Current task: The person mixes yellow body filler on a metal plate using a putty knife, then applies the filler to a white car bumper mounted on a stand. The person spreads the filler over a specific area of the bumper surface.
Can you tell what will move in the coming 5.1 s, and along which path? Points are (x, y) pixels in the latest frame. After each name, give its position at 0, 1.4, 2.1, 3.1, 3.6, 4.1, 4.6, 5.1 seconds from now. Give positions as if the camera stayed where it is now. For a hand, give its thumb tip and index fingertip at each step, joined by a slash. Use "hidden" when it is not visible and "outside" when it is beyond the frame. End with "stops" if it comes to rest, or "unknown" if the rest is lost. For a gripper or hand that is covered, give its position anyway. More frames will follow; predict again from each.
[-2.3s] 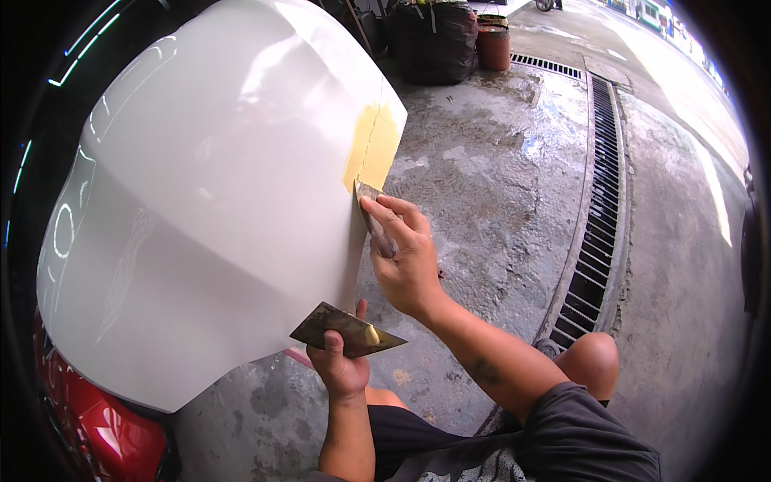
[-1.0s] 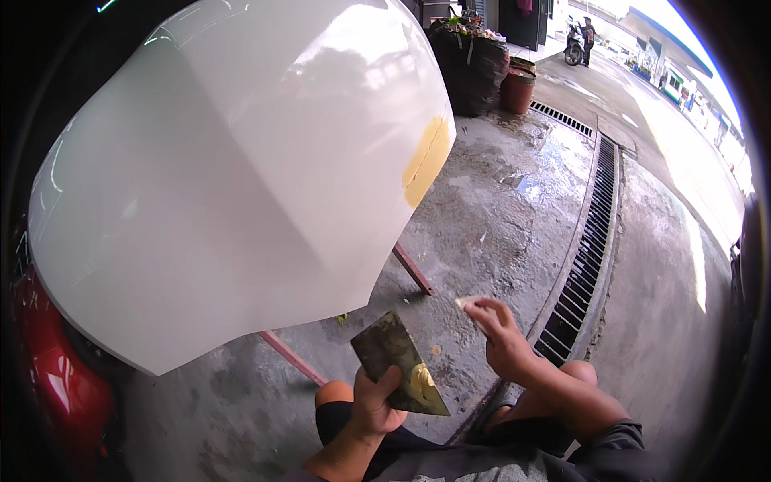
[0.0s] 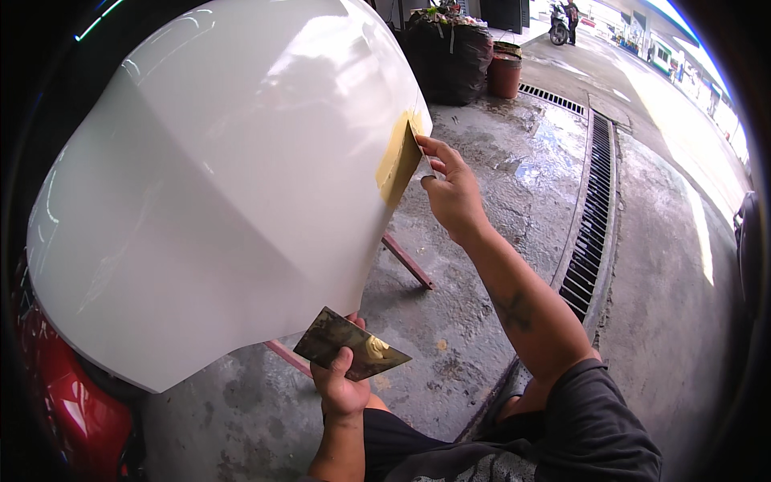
metal mixing plate with yellow filler: (348, 345) (369, 368) (341, 356) (339, 351) (338, 352) (341, 352) (364, 369) (367, 368)
flat metal putty knife: (418, 152) (475, 323) (482, 202) (417, 143) (416, 167) (397, 202) (472, 331) (473, 261)
left hand: (345, 350)/(325, 310) (374, 377)/(369, 352) (340, 364)/(327, 340) (337, 359)/(318, 315) (338, 360)/(319, 315) (339, 361)/(321, 315) (350, 378)/(355, 348) (360, 380)/(358, 353)
right hand: (428, 182)/(418, 140) (471, 351)/(472, 327) (486, 221)/(465, 178) (423, 169)/(412, 131) (417, 190)/(406, 152) (401, 227)/(389, 184) (472, 345)/(462, 327) (490, 288)/(462, 246)

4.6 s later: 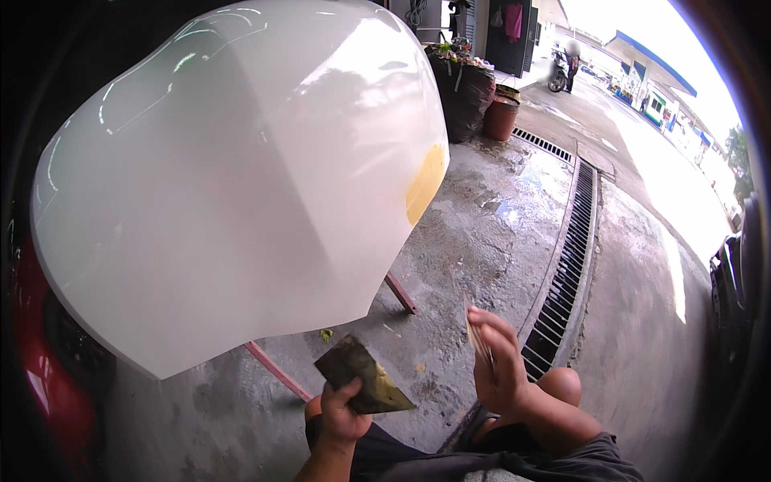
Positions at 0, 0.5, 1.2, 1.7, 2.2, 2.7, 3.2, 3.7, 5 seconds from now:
metal mixing plate with yellow filler: (364, 376) (372, 373) (349, 355) (351, 357) (398, 382) (401, 383) (398, 346) (405, 366) (385, 313)
flat metal putty knife: (478, 337) (471, 284) (435, 187) (413, 235) (462, 376) (464, 354) (442, 342) (467, 362) (487, 307)
left hand: (350, 383)/(356, 356) (365, 384)/(363, 358) (349, 364)/(333, 320) (351, 366)/(335, 321) (388, 385)/(405, 371) (399, 384)/(409, 365) (395, 347)/(404, 328) (389, 365)/(408, 352) (382, 321)/(378, 287)
right hand: (474, 353)/(475, 330) (483, 309)/(464, 269) (433, 212)/(433, 172) (406, 256)/(411, 214) (454, 396)/(449, 397) (474, 373)/(444, 365) (453, 369)/(422, 358) (468, 397)/(465, 378) (492, 350)/(473, 341)

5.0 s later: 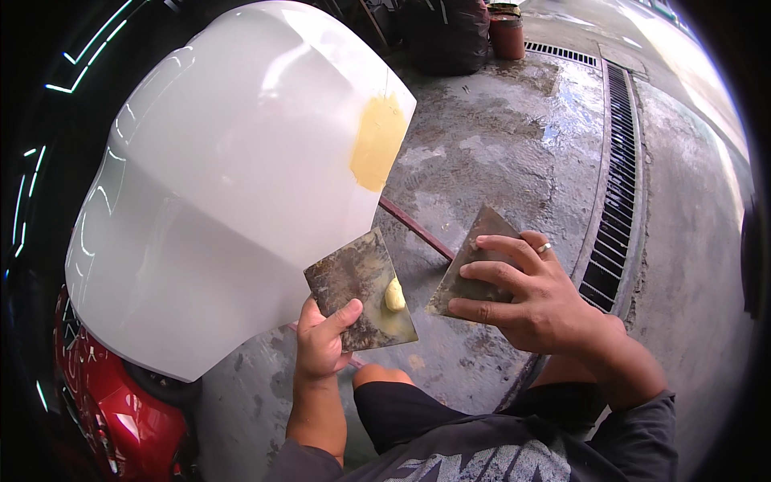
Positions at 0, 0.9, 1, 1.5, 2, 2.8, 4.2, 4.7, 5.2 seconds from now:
metal mixing plate with yellow filler: (361, 292) (339, 346) (339, 344) (343, 324) (343, 313) (343, 312) (400, 320) (342, 340) (337, 329)
flat metal putty knife: (479, 265) (468, 184) (449, 156) (412, 111) (407, 117) (402, 152) (439, 338) (430, 125) (409, 128)
left hand: (355, 301)/(352, 266) (329, 354)/(323, 325) (331, 351)/(323, 322) (337, 333)/(326, 300) (333, 320)/(324, 285) (334, 321)/(322, 283) (402, 333)/(414, 313) (332, 349)/(328, 320) (324, 336)/(323, 295)
right hand: (496, 315)/(458, 311) (476, 186)/(455, 159) (454, 158)/(433, 136) (417, 121)/(407, 112) (414, 128)/(404, 113) (403, 167)/(394, 143) (457, 368)/(415, 378) (450, 153)/(418, 110) (421, 157)/(401, 118)

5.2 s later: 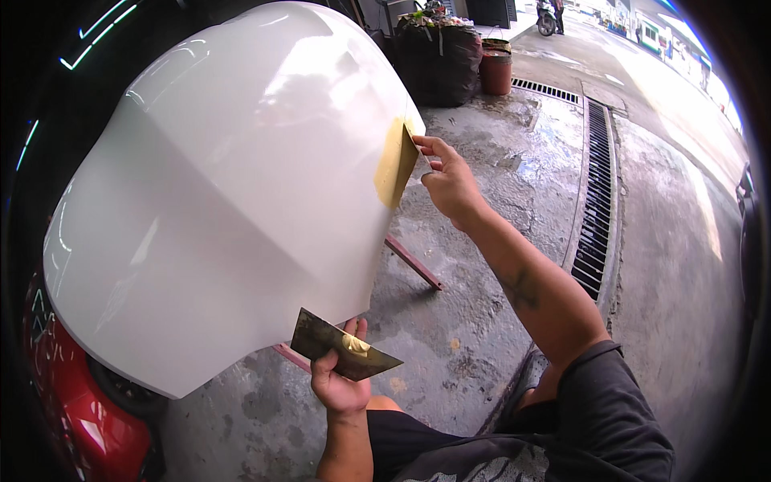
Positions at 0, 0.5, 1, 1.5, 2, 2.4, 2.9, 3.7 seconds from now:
flat metal putty knife: (420, 152) (396, 217) (447, 149) (426, 133) (408, 175) (390, 214) (439, 143) (402, 199)
right hand: (428, 181)/(413, 142) (402, 244)/(391, 198) (448, 161)/(439, 136) (426, 147)/(417, 126) (412, 191)/(402, 161) (396, 239)/(383, 199) (441, 156)/(432, 132) (402, 221)/(396, 181)

